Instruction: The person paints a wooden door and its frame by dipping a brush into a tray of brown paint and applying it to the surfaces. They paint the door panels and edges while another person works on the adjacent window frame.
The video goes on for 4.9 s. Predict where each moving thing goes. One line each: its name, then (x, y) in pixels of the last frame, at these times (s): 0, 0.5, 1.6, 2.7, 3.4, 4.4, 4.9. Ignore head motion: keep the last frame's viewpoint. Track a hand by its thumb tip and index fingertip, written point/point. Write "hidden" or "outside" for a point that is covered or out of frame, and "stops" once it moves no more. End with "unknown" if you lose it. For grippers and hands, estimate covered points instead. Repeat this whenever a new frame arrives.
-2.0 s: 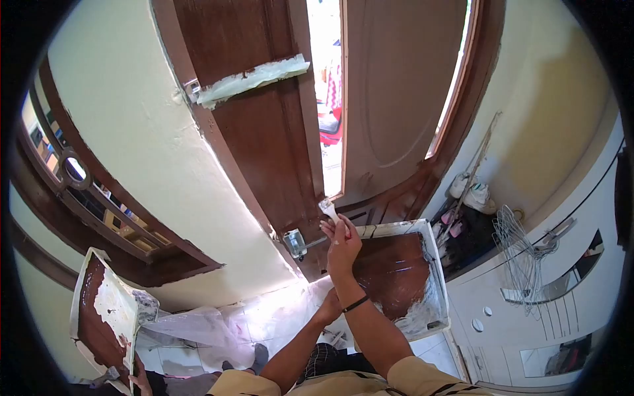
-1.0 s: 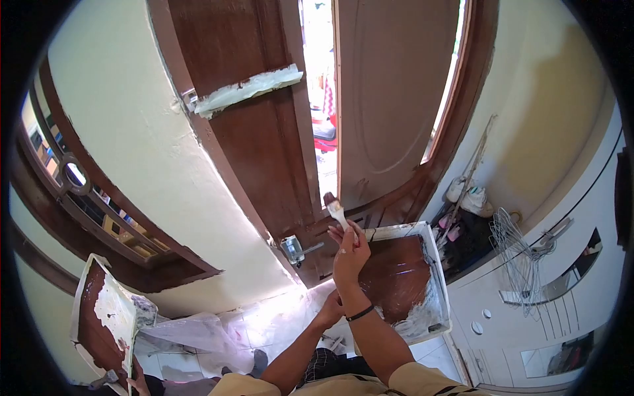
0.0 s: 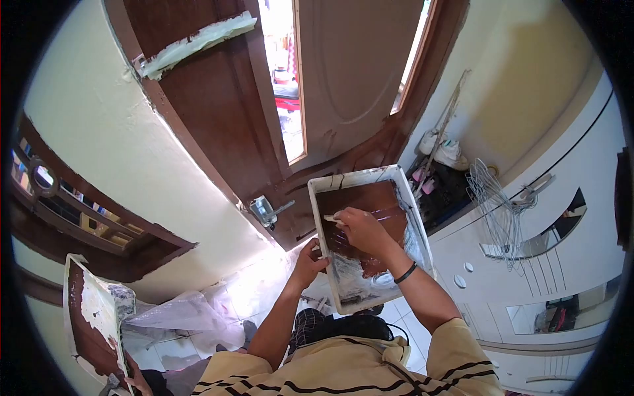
white paintbrush with red handle tip: (335, 220) (359, 210) (310, 157) (308, 157) (301, 153) (291, 83) (304, 129)
right hand: (340, 226)/(339, 219) (379, 206)/(372, 208) (325, 159)/(319, 158) (321, 157)/(316, 156) (315, 152)/(311, 151) (318, 92)/(308, 88) (317, 128)/(314, 128)

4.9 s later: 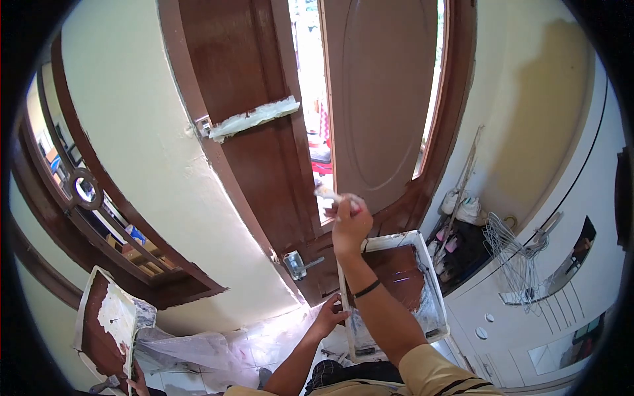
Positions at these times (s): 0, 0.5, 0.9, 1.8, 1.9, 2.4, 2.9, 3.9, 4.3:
white paintbrush with red handle tip: (334, 197) (325, 157) (332, 187) (330, 118) (336, 118) (323, 133) (324, 139) (327, 175) (329, 112)
white tray of brown paint: (395, 292) (397, 288) (400, 289) (378, 296) stops
right hand: (345, 197)/(342, 196) (345, 164)/(340, 161) (345, 185)/(342, 184) (349, 119)/(343, 119) (356, 126)/(349, 123) (345, 136)/(337, 134) (343, 146)/(338, 143) (340, 172)/(339, 169) (343, 112)/(341, 110)

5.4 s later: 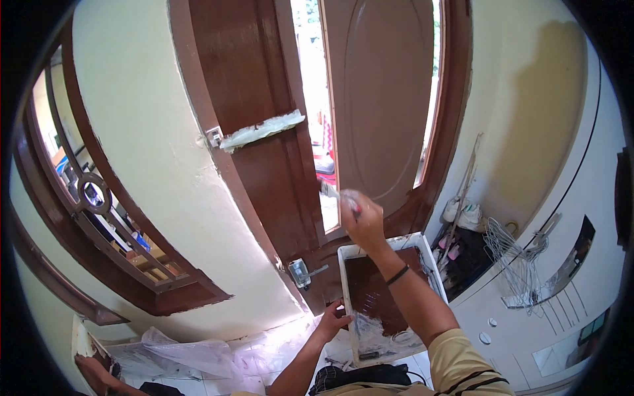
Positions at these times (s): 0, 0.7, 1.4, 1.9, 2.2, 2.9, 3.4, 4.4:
white paintbrush with red handle tip: (340, 197) (339, 206) (437, 227) (438, 233) (363, 229) (340, 191) (360, 183) (423, 253)
white tray of brown paint: (386, 299) (391, 296) (420, 285) (428, 286) (413, 296) (404, 301) (404, 299) (423, 286)
left hand: (352, 317)/(350, 304) (356, 317)/(354, 303) (382, 309)/(378, 301) (398, 317)/(389, 309) (392, 333)/(382, 325) (382, 336)/(374, 330) (380, 334)/(373, 328) (399, 318)/(389, 309)
right hand: (345, 202)/(346, 195) (347, 208)/(348, 201) (445, 215)/(443, 217) (448, 231)/(442, 227) (371, 231)/(366, 223) (350, 193)/(344, 186) (373, 186)/(368, 177) (434, 238)/(428, 242)

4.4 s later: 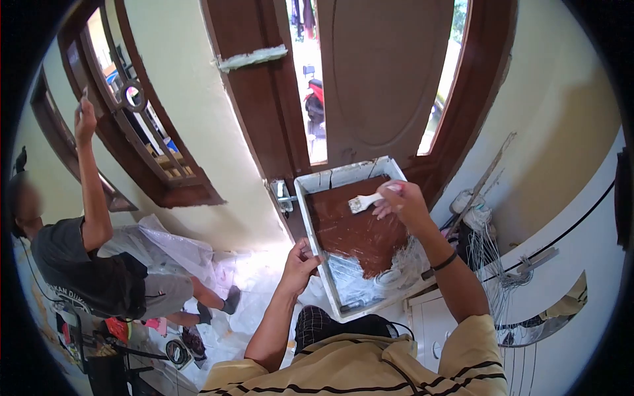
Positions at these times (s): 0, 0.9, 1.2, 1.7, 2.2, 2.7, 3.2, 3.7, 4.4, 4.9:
white paintbrush with red handle tip: (368, 200) (309, 26) (297, 12) (313, 48) (316, 26) outside outside outside outside outside
white tray of brown paint: (362, 239) (345, 218) (341, 216) (344, 217) (344, 217) (344, 218) (347, 212) (374, 214) (389, 209) (363, 202)
left hand: (323, 257)/(319, 244) (304, 224)/(304, 214) (300, 224)/(302, 214) (302, 222)/(305, 214) (303, 223)/(304, 214) (302, 224)/(305, 215) (305, 219)/(309, 211) (338, 221)/(342, 211) (355, 211)/(358, 203) (321, 188)/(330, 180)
right hand: (383, 189)/(379, 193) (323, 11)/(327, 23) outside/(309, 6) (318, 31)/(325, 43) (325, 10)/(330, 21) outside outside outside outside outside

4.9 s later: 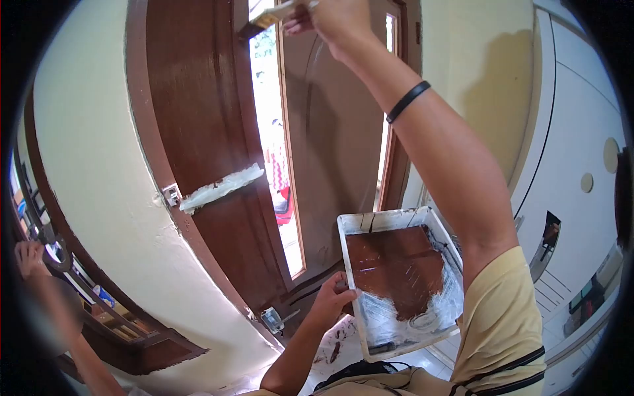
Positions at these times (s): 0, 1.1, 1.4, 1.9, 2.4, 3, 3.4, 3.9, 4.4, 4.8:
white paintbrush with red handle tip: (279, 12) outside (277, 25) outside outside outside outside outside (246, 3) outside
left hand: (359, 292)/(357, 281) (345, 287)/(345, 272) (346, 288)/(346, 272) (345, 286)/(346, 273) (344, 283)/(344, 268) (345, 278)/(345, 268) (346, 282)/(346, 267) stops
right hand: outside/(296, 0) outside outside outside outside outside outside outside outside outside

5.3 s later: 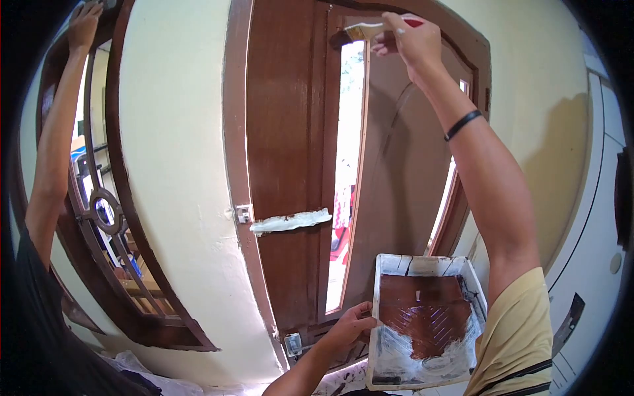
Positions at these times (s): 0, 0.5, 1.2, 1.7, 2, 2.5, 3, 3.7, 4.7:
white paintbrush with red handle tip: (371, 30) (366, 25) (377, 32) (458, 239) (495, 312) (459, 307) (415, 291) (428, 281) (443, 295)
white tray of brown paint: (425, 320) (424, 318) (423, 320) (422, 323) (419, 324) (418, 326) (418, 327) (416, 325) (417, 332)
left hand: (379, 321)/(382, 310) (380, 320)/(382, 308) (378, 323)/(381, 313) (377, 328)/(379, 316) (374, 334)/(374, 323) (372, 338)/(373, 321) (374, 335)/(374, 322) (371, 338)/(371, 325) (370, 342)/(370, 329)
right hand: (384, 14)/(382, 24) (376, 7)/(373, 25) (390, 14)/(384, 32) (466, 248)/(464, 238) (491, 336)/(495, 328) (459, 325)/(465, 308) (421, 302)/(418, 292) (434, 292)/(431, 281) (450, 294)/(451, 292)

